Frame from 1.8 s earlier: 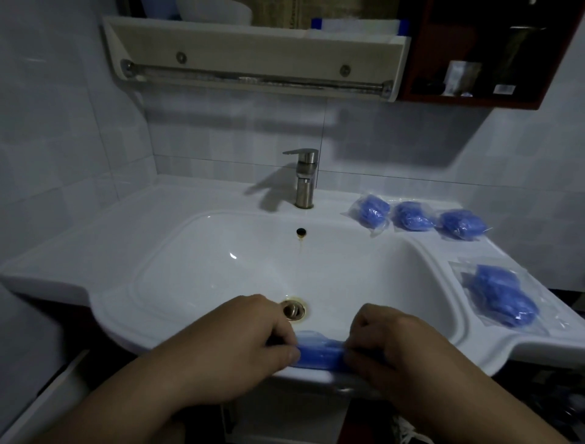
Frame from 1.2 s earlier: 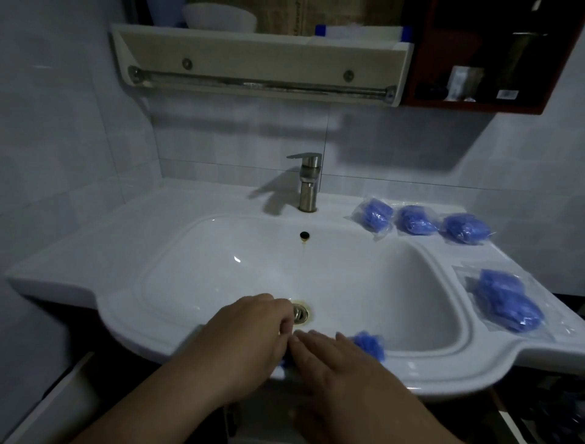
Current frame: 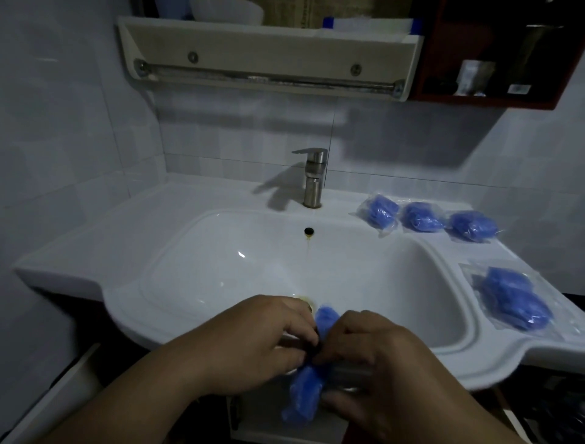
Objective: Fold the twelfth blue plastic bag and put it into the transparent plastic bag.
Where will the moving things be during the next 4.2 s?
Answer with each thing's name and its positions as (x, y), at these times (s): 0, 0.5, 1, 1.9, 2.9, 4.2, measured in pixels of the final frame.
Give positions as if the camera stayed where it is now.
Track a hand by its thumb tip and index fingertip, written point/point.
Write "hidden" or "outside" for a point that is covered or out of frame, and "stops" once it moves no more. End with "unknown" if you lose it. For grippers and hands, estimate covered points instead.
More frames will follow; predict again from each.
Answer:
blue plastic bag: (313, 368) (319, 340) (324, 331) (324, 332) (322, 328) (328, 350)
left hand: (304, 351)/(327, 350) (328, 338)/(323, 356) (322, 353)/(320, 353) (311, 345)/(315, 345) (322, 341)/(319, 352) (327, 350)/(323, 350)
right hand: (311, 405)/(306, 377) (325, 363)/(325, 366) (327, 397)/(326, 360) (318, 347)/(333, 356) (317, 332)/(315, 339) (329, 357)/(337, 364)

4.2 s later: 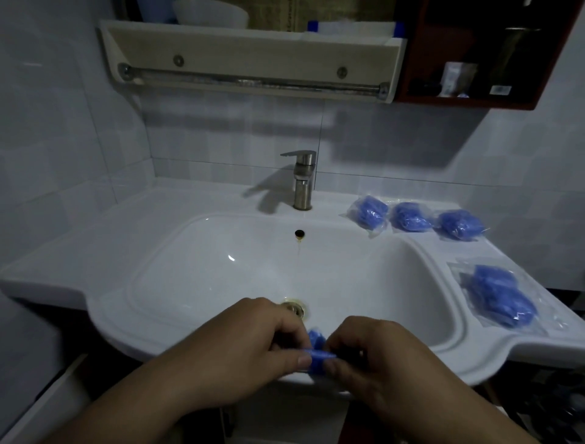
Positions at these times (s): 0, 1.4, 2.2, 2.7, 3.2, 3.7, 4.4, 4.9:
blue plastic bag: (316, 353) (343, 295) (501, 282) (351, 291) (353, 253) (340, 281) (315, 284) (310, 282)
transparent zip bag with folded blue bags: (501, 296) (501, 296) (485, 300) (331, 271) (306, 284) (297, 289) (306, 294) (296, 301)
left hand: (315, 354)/(311, 354) (338, 295)/(346, 296) (362, 289)/(363, 270) (290, 240)/(317, 241) (288, 252)/(305, 251) (292, 258)/(306, 257) (309, 261)/(327, 270) (288, 243)/(307, 251)
right hand: (317, 361)/(325, 368) (349, 304)/(340, 295) (501, 281)/(501, 288) (348, 296)/(345, 286) (358, 254)/(364, 241) (341, 282)/(342, 277) (329, 282)/(309, 272) (319, 296)/(321, 268)

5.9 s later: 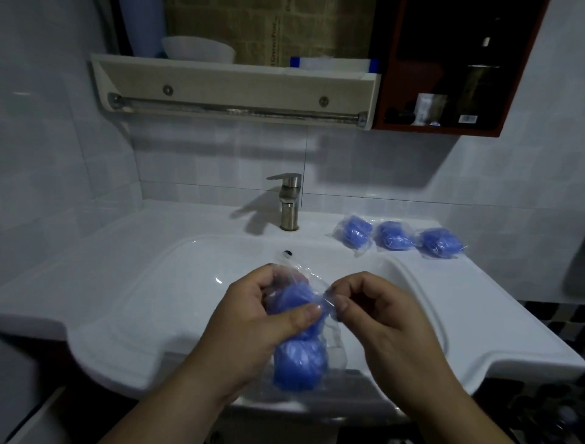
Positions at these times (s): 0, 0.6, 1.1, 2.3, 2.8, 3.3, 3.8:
blue plastic bag: (298, 300) (318, 309) (299, 295) (293, 314) (285, 291) (294, 281) (410, 242)
transparent zip bag with folded blue bags: (301, 331) (316, 336) (296, 314) (287, 327) (280, 313) (292, 311) (409, 257)
left hand: (324, 307)/(312, 278) (279, 271)/(291, 268) (269, 266)/(275, 264) (282, 281)/(287, 290) (255, 262)/(262, 265) (247, 257)/(254, 256) (314, 262)/(289, 238)
right hand: (327, 294)/(328, 306) (364, 275)/(353, 279) (324, 268)/(329, 255) (304, 294)/(307, 299) (353, 291)/(356, 297) (325, 305)/(315, 307) (428, 283)/(425, 273)

